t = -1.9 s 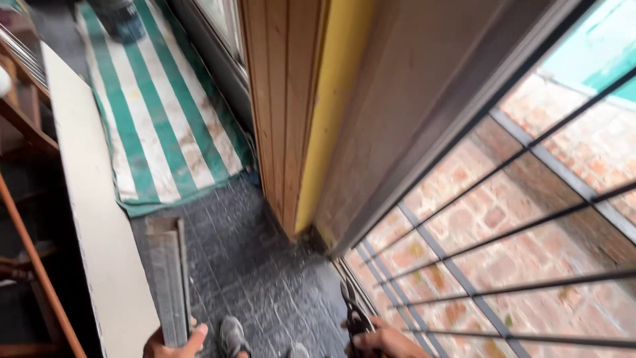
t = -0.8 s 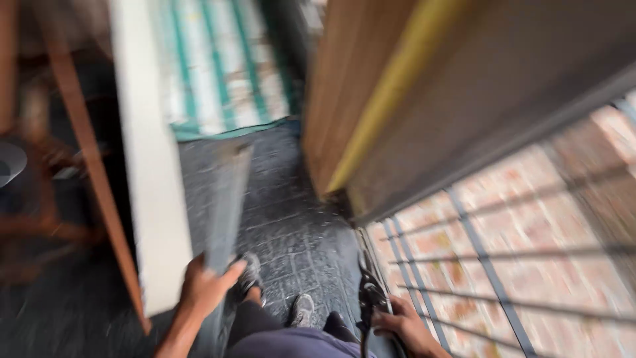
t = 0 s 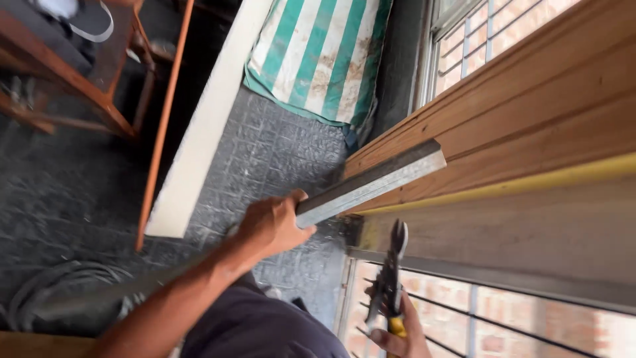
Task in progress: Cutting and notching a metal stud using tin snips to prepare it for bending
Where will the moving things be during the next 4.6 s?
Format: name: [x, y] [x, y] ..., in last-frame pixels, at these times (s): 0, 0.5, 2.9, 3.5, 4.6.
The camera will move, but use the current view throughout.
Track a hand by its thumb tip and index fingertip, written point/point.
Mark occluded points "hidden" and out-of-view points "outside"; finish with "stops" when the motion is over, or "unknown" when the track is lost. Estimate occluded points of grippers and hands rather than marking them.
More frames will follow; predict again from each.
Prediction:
long galvanized metal stud: [318, 207] [187, 201] outside outside [155, 328]
tin snips with yellow and black handles: [389, 283] [349, 202] hidden [126, 93] [226, 190]
left hand: [314, 229]/[301, 203] [269, 165]/[254, 147] [165, 324]/[137, 348] [182, 318]/[109, 322] [198, 331]/[179, 329]
right hand: [371, 335]/[378, 285] [339, 243]/[353, 204] outside/[37, 41] [127, 130]/[118, 141] [266, 191]/[218, 195]

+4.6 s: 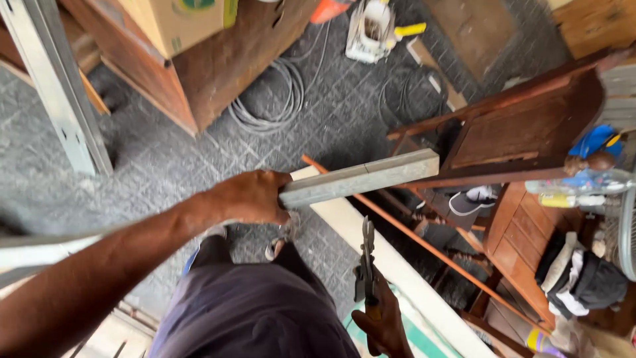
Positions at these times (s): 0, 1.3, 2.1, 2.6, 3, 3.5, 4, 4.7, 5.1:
long galvanized metal stud: [303, 192] [293, 225] [289, 237] [276, 238] [276, 239] [288, 247] [280, 245] [267, 248] [269, 243]
tin snips with yellow and black handles: [367, 276] [343, 286] [340, 284] [336, 278] [334, 281] [351, 297] [336, 281] [329, 279] [327, 279]
left hand: [284, 222]/[286, 202] [269, 244]/[274, 236] [267, 257]/[273, 250] [252, 257]/[260, 252] [255, 259]/[261, 254] [267, 266]/[273, 257] [260, 267]/[267, 259] [248, 270]/[253, 262] [248, 266]/[256, 258]
right hand: [356, 315]/[361, 266] [331, 315]/[339, 267] [334, 308]/[332, 272] [331, 295]/[339, 270] [328, 315]/[334, 279] [345, 333]/[337, 288] [333, 312]/[331, 292] [332, 308]/[326, 287] [326, 312]/[319, 280]

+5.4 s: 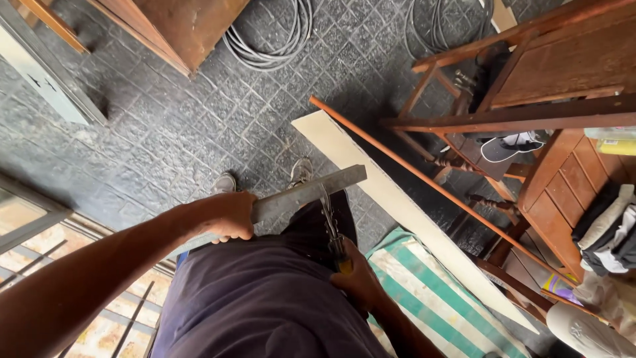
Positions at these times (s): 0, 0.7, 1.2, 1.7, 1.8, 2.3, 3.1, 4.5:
left hand: [245, 234]/[254, 222] [234, 236]/[242, 229] [243, 239]/[251, 228] [244, 230]/[254, 221] [245, 233]/[254, 217] [255, 234]/[267, 222] [244, 226]/[255, 208] [236, 230]/[246, 215]
right hand: [334, 277]/[331, 233] [323, 274]/[327, 230] [326, 272]/[335, 242] [317, 265]/[336, 244] [319, 267]/[335, 246] [333, 271]/[341, 253] [322, 271]/[330, 230] [324, 263]/[323, 245]

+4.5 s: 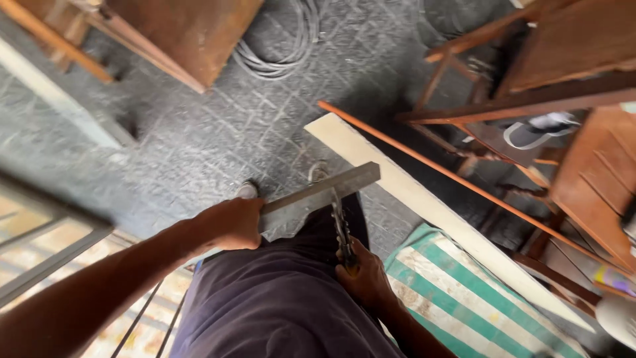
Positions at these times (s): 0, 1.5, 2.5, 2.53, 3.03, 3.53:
long galvanized metal stud: [274, 212] [271, 207] [274, 212] [273, 214] [287, 198] [324, 169]
tin snips with yellow and black handles: [344, 241] [336, 228] [344, 233] [344, 234] [370, 250] [401, 225]
left hand: [248, 239]/[258, 223] [248, 236]/[260, 221] [258, 246]/[264, 229] [257, 247]/[263, 229] [271, 231]/[273, 220] [315, 207]/[308, 193]
right hand: [339, 266]/[338, 247] [332, 249]/[334, 241] [337, 258]/[345, 233] [337, 262]/[345, 232] [360, 290]/[373, 239] [381, 263]/[386, 229]

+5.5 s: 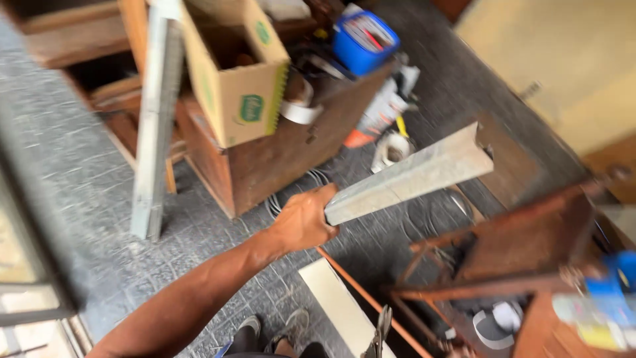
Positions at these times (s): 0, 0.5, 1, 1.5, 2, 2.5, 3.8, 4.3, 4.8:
long galvanized metal stud: [343, 206] [357, 188] [289, 155] [217, 261] [276, 265] [270, 259] [211, 307] [195, 323] [206, 323]
tin snips with yellow and black handles: hidden hidden [408, 293] [318, 285] [340, 256] [320, 257] [258, 295] [254, 354] [265, 326]
left hand: [338, 231]/[337, 205] [354, 214]/[336, 190] [314, 177]/[290, 165] [222, 238]/[204, 237] [257, 254]/[255, 261] [108, 268]/[53, 258] outside outside/[164, 356] outside

